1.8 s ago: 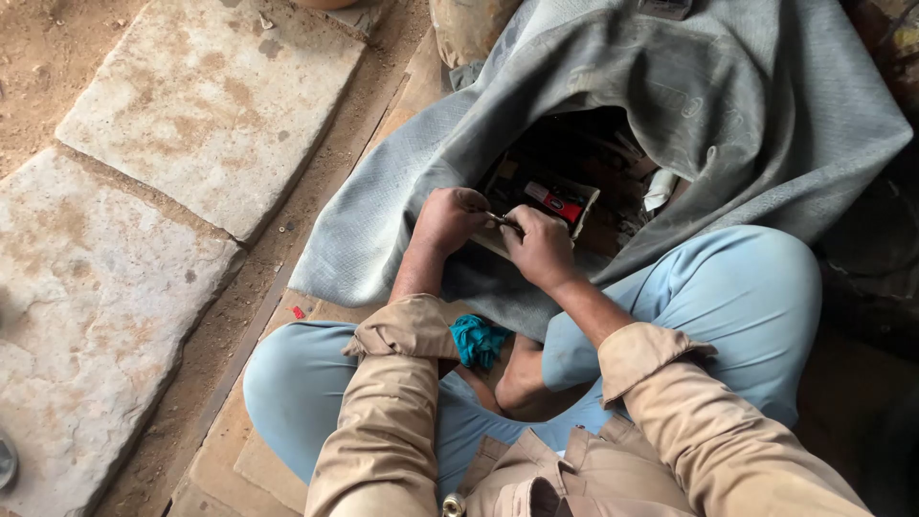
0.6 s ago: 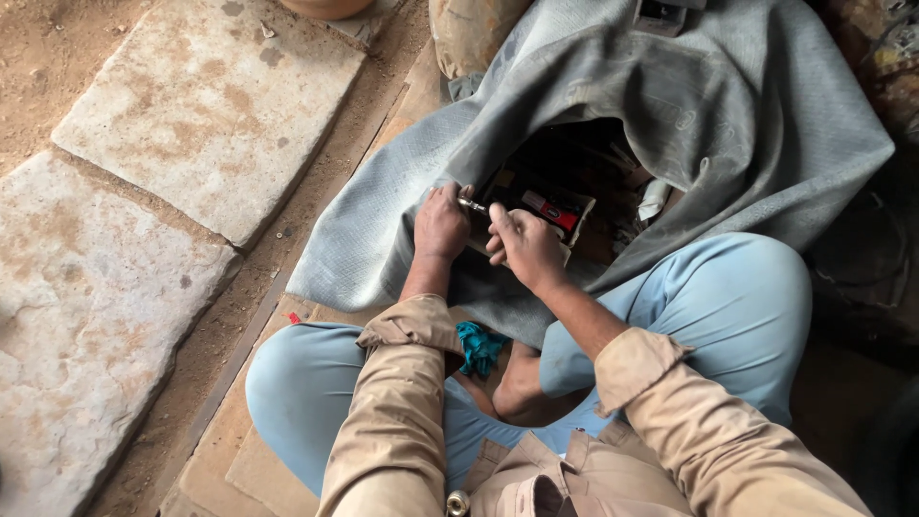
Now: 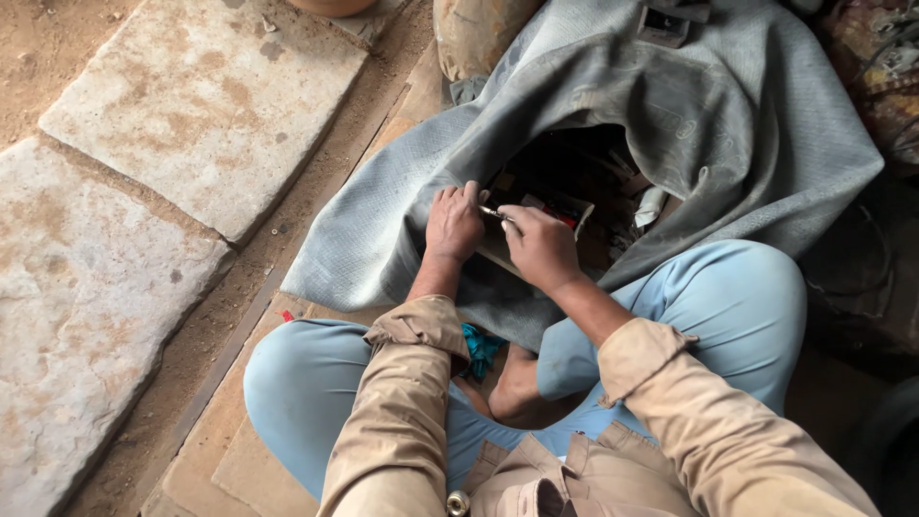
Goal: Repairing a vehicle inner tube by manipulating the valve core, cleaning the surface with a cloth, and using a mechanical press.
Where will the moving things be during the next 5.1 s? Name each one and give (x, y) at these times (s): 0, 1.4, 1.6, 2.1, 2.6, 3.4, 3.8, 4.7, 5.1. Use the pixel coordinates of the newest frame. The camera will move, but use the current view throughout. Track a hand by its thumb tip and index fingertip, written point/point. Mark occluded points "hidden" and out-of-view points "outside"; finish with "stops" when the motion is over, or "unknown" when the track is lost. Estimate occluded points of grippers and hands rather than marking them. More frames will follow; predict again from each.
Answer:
grey rubber inner tube: (538, 98) (539, 98) (541, 97) (542, 97) (541, 95) (543, 96) (543, 98) (534, 109) (531, 115)
small cross-shaped metal valve tool: (501, 215) (503, 214) (503, 213) (504, 215) (494, 213) (505, 214) (507, 208) (542, 194) (510, 243)
left hand: (483, 192)/(475, 199) (482, 190)/(475, 196) (482, 189)/(477, 196) (482, 189)/(476, 197) (483, 190)/(475, 199) (478, 184)/(472, 191) (454, 175)/(450, 176) (427, 214)/(418, 203) (424, 211)/(420, 199)
right hand: (501, 224)/(501, 211) (503, 212)/(509, 227) (506, 210)/(511, 230) (506, 211)/(506, 229) (495, 219)/(496, 211) (503, 215)/(511, 215) (518, 208)/(518, 207) (538, 199)/(540, 187) (506, 233)/(509, 232)

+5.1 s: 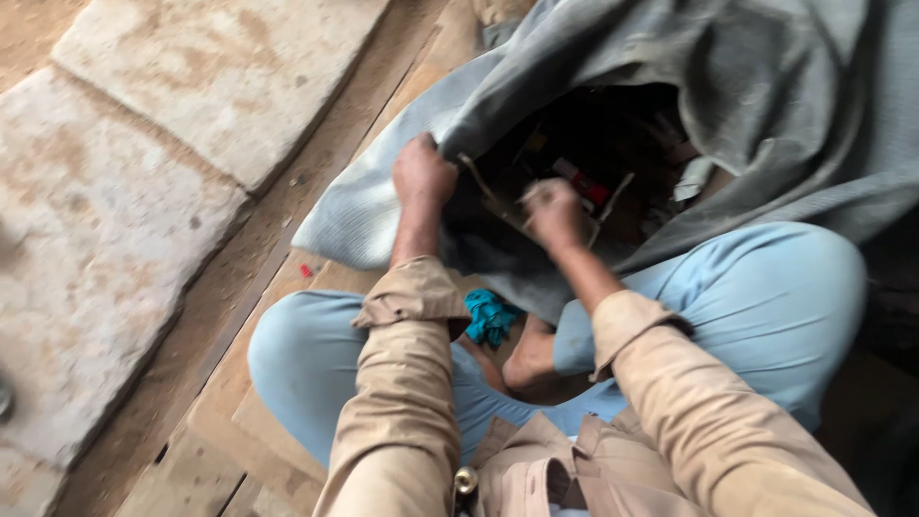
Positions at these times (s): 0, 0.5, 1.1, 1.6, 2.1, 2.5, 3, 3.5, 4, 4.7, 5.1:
grey rubber inner tube: (563, 60) (569, 55) (594, 52) (586, 38) (579, 49) stops
small cross-shaped metal valve tool: (528, 204) (533, 189) (547, 172) (522, 164) (487, 173) (479, 168) stops
left hand: (439, 165)/(435, 152) (438, 163)/(435, 151) (501, 165)/(479, 172) (501, 132)/(492, 163) (491, 127)/(493, 161) (492, 126)/(496, 163) (490, 125)/(496, 161) (495, 126)/(498, 167) stops
right hand: (526, 193)/(528, 192) (532, 190)/(531, 185) (559, 176)/(548, 162) (525, 176)/(522, 156) (489, 185)/(487, 162) (482, 180)/(482, 158) (477, 178)/(481, 158) (478, 178)/(489, 158) (482, 182)/(490, 154) (483, 181)/(484, 155) (482, 181)/(481, 159)

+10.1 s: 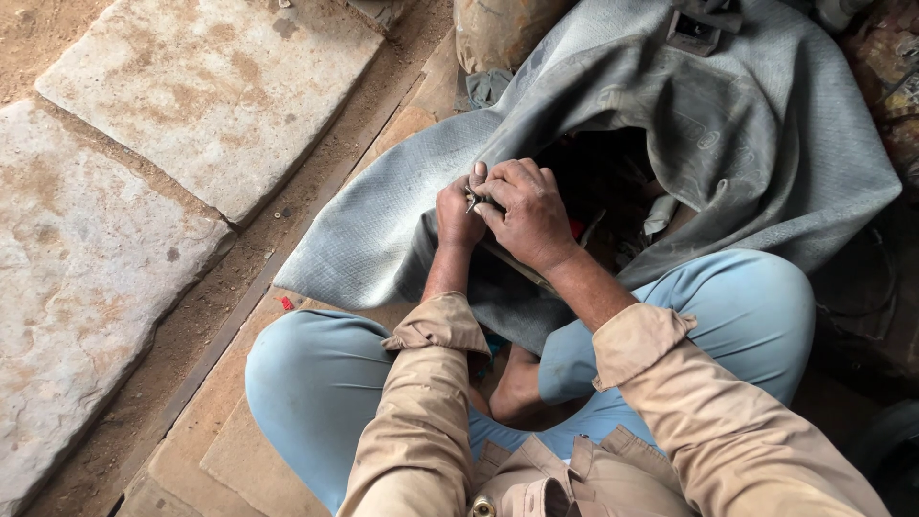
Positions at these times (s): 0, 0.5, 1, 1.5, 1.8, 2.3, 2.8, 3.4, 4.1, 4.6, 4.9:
small cross-shaped metal valve tool: (472, 200) (474, 199) (477, 199) (479, 206) (474, 205) (478, 202) (482, 205) (479, 204) (474, 209) (489, 210) (491, 209)
left hand: (483, 163)/(486, 197) (483, 164)/(484, 203) (485, 167)/(484, 194) (486, 166)/(485, 197) (485, 167)/(484, 200) (485, 168)/(483, 205) (487, 168)/(484, 197) (488, 168)/(483, 202) (486, 173)/(482, 197) (494, 173)/(486, 202) (496, 178)/(486, 204)
right hand: (476, 211)/(480, 195) (473, 208)/(484, 199) (476, 209)/(489, 184) (487, 207)/(479, 196) (482, 213)/(478, 196) (474, 209)/(490, 210) (496, 214)/(490, 186) (476, 214)/(496, 210) (472, 227)/(487, 199) (493, 203)/(520, 196) (481, 227)/(506, 208)

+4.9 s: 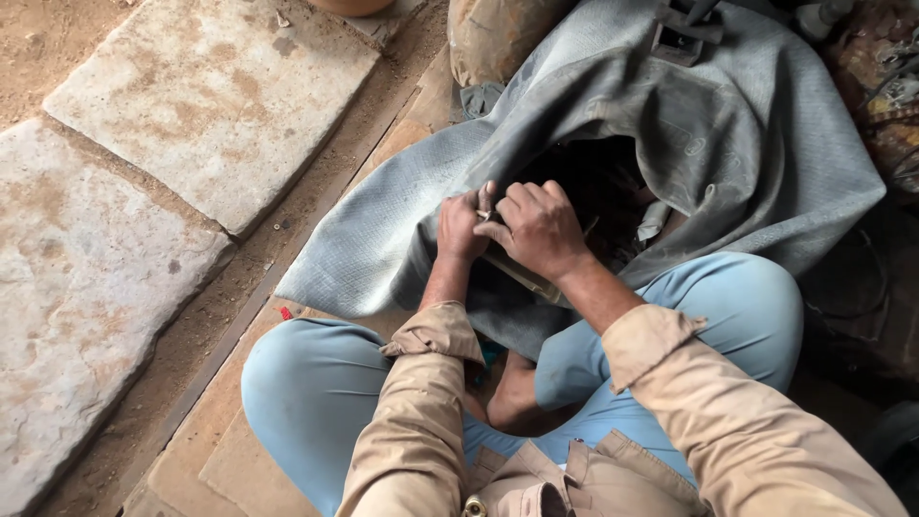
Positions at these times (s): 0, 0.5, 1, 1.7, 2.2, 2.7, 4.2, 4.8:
small cross-shaped metal valve tool: (487, 214) (491, 222) (495, 238) (501, 219) (509, 222) (512, 230) stops
left hand: (492, 184)/(483, 210) (495, 189)/(488, 207) (487, 210)/(457, 190) (456, 203)/(449, 215) stops
right hand: (478, 231)/(502, 213) (479, 242)/(498, 209) (478, 257)/(508, 239) (476, 234)/(510, 236) (504, 240)/(531, 207) (507, 221)/(529, 232) (510, 206)/(512, 239) (502, 222)/(519, 238)

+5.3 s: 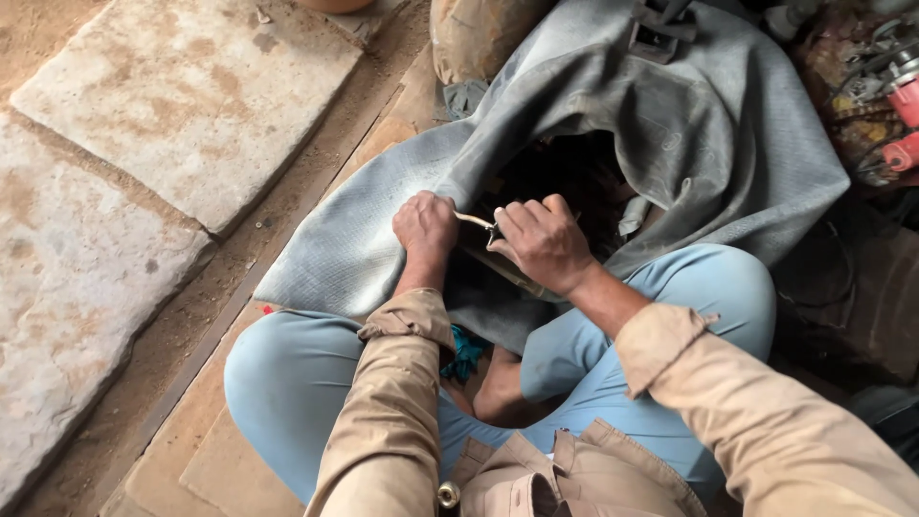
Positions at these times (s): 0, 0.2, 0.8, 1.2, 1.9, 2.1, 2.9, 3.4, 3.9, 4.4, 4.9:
right hand: (491, 252)/(499, 210) (485, 247)/(514, 232) (485, 253)/(503, 210) (492, 226)/(497, 249) (491, 240)/(495, 212) (479, 239)/(508, 229) (491, 243)/(505, 219) (495, 204)/(493, 237) (489, 243)/(490, 210) (475, 235)/(506, 219) (499, 221)/(513, 245)

